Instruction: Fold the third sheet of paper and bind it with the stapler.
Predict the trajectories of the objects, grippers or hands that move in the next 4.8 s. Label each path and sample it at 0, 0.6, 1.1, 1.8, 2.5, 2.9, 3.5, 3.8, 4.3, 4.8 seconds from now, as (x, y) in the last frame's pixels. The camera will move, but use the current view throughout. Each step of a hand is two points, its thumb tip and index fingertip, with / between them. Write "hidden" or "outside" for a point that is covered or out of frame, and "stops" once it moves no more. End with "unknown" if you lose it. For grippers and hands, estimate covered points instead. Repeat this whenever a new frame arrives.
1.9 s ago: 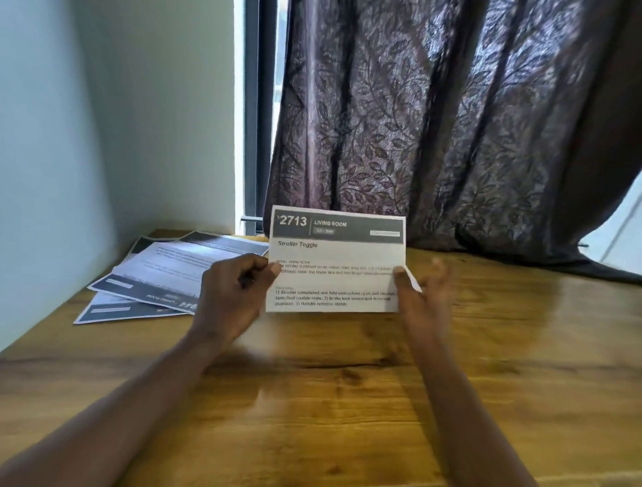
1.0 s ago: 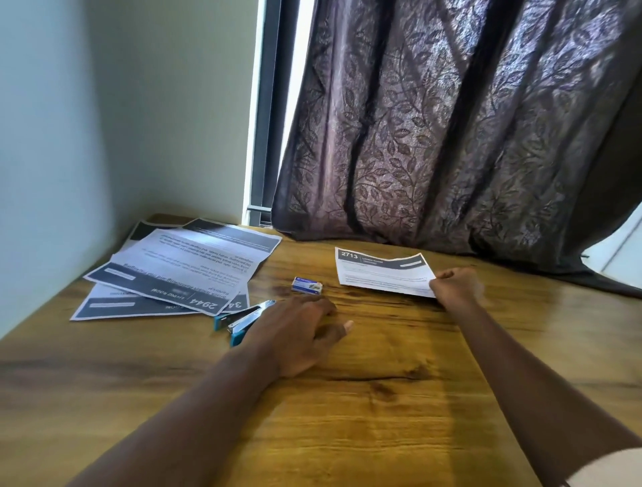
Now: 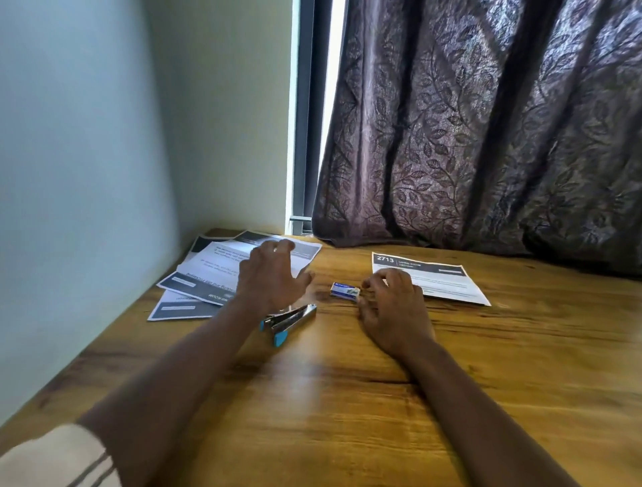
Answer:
printed sheet numbered 2944: (226, 265) (237, 257) (367, 234) (399, 348) (405, 361) (396, 344) (393, 344) (406, 354) (434, 379) (401, 326)
left hand: (313, 270)/(291, 244) (301, 251)/(280, 258) (317, 258)/(321, 243) (328, 307)/(339, 314) (409, 396)/(401, 326) (413, 377)/(395, 314) (389, 334)/(394, 311) (389, 329)/(394, 320) (431, 329)/(426, 318) (403, 267)/(392, 268)
right hand: (360, 295)/(364, 282) (358, 298)/(360, 287) (437, 252)/(398, 265) (435, 312)/(433, 291) (437, 320)/(432, 306) (439, 322)/(452, 290) (432, 339)/(432, 322) (435, 335)/(441, 325) (437, 332)/(438, 322) (455, 313)/(462, 296)

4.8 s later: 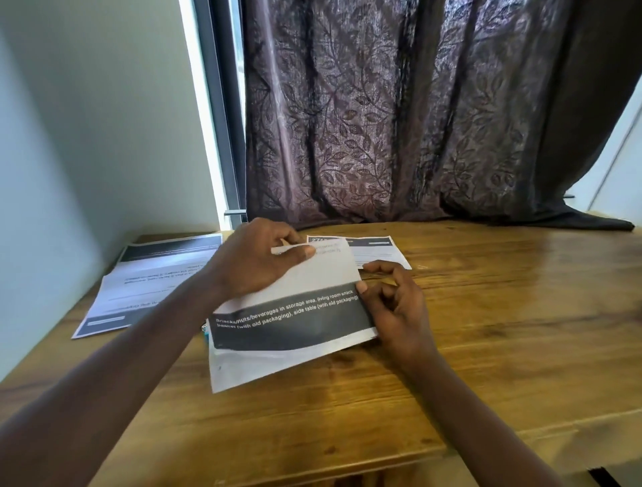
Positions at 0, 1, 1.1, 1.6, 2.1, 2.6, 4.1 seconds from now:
printed sheet numbered 2944: (293, 306) (319, 324) (319, 324) (318, 325) (318, 322) (320, 326) (308, 326)
left hand: (311, 249)/(306, 251) (317, 362)/(323, 328) (315, 360)/(322, 327) (311, 357)/(319, 327) (309, 355)/(318, 324) (314, 358)/(318, 308) (309, 364)/(286, 291)
right hand: (361, 283)/(366, 267) (367, 321)/(369, 288) (370, 330)/(376, 289) (372, 336)/(374, 300) (372, 331)/(374, 309) (366, 338)/(370, 315) (322, 317)/(334, 283)

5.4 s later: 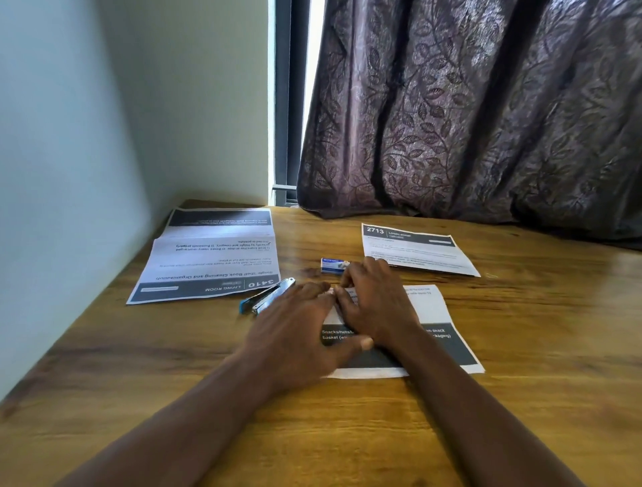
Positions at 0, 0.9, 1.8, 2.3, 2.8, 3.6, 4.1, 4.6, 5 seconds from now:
printed sheet numbered 2944: (401, 329) (387, 327) (384, 319) (383, 319) (383, 320) (381, 319) (387, 324) (394, 292) (409, 238)
blue and silver stapler: (268, 296) (265, 256) (284, 270) (288, 272) (293, 273) (266, 251) (298, 288) stops
left hand: (373, 336)/(347, 282) (278, 243)/(277, 249) (298, 264)/(287, 262) (299, 265)/(282, 265) (301, 269)/(287, 268) (270, 234)/(255, 234) (305, 290)/(277, 292) (335, 286)/(339, 290) (359, 240)/(360, 241)
right hand: (336, 288)/(344, 285) (341, 280)/(343, 281) (339, 268)/(347, 270) (335, 269)/(346, 272) (324, 284)/(325, 268) (336, 275)/(328, 269) (348, 266)/(345, 268) (391, 241)/(404, 218) (479, 251)/(481, 250)

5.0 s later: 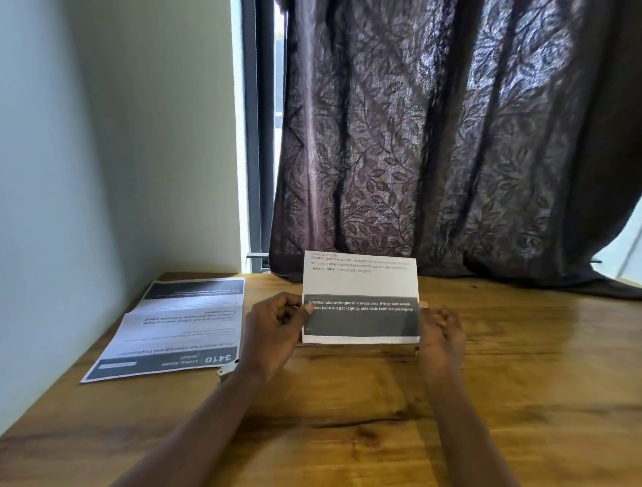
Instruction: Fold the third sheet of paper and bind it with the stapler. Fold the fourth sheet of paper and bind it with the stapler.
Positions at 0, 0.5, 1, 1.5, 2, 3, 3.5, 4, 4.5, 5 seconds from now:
printed sheet numbered 2944: (361, 298) (383, 289) (373, 302) (363, 303) (378, 306) stops
printed sheet numbered 3410: (179, 326) (179, 326) (179, 326) (179, 326) (179, 326) (187, 326) (317, 190) (334, 276) (316, 291) (309, 285)
left hand: (310, 304)/(311, 306) (324, 323)/(311, 288) (325, 332)/(313, 290) (327, 331)/(312, 292) (238, 338)/(228, 305) (226, 276)/(235, 282) (263, 178)/(257, 176) (272, 308)/(271, 303) (269, 322)/(273, 308) (257, 312)/(258, 309)
right hand: (421, 307)/(426, 306) (431, 294)/(428, 300) (425, 304)/(430, 299) (395, 297)/(417, 278) (289, 339)/(295, 311) (297, 326)/(305, 292) (330, 310)/(336, 286) (362, 296)/(363, 290) (356, 291)/(357, 280) (346, 313)/(363, 285)

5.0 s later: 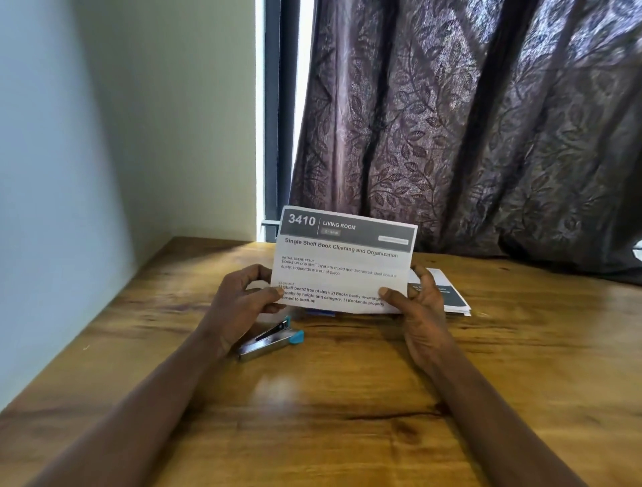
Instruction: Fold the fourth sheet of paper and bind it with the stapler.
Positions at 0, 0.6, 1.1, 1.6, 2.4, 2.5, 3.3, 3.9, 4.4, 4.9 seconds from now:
printed sheet numbered 3410: (343, 262) (337, 308) (330, 330) (333, 341) (376, 390) (388, 391) (393, 391) (390, 391) (372, 388) (372, 381)
blue and silver stapler: (272, 340) (272, 340) (272, 340) (272, 340) (272, 340) (272, 340) (272, 340) (272, 340) (272, 340) (288, 337)
left hand: (281, 288)/(281, 284) (283, 300)/(284, 268) (283, 292)/(288, 267) (280, 289)/(285, 279) (362, 354)/(354, 316) (403, 389)/(387, 329) (394, 434)/(378, 343) (382, 432)/(365, 341) (383, 430)/(362, 337) (322, 346)/(316, 320)
right hand: (378, 294)/(397, 264) (374, 289)/(387, 258) (367, 298)/(370, 271) (370, 301)/(369, 287) (401, 337)/(390, 325) (401, 338)/(390, 324) (404, 338)/(393, 318) (417, 333)/(420, 324) (345, 316)/(350, 319) (331, 328)/(342, 314)

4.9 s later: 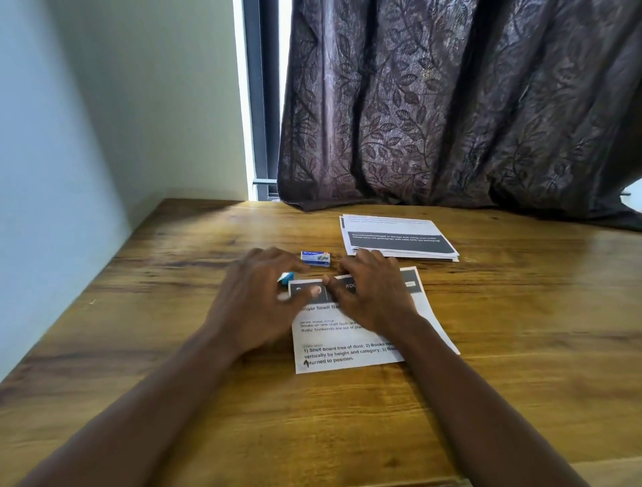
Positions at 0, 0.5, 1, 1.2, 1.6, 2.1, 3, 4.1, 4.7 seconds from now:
printed sheet numbered 3410: (363, 319) (365, 315) (372, 305) (371, 306) (370, 306) (370, 304) (367, 306) stops
blue and silver stapler: (283, 279) (261, 260) (276, 271) (276, 271) (276, 274) (283, 274) (284, 274) (271, 260) (255, 270)
left hand: (316, 290)/(310, 267) (267, 260)/(267, 256) (274, 279)/(284, 265) (273, 277)/(285, 267) (276, 278)/(284, 267) (286, 282)/(286, 264) (282, 270)/(291, 273) (277, 259)/(282, 247) (263, 270)/(255, 252)
right hand: (324, 276)/(335, 264) (329, 271)/(340, 263) (343, 253)/(362, 255) (339, 255)/(359, 256) (338, 256)/(358, 257) (340, 254)/(359, 255) (334, 258)/(353, 259) (332, 260)/(348, 262) (332, 261)/(348, 263)

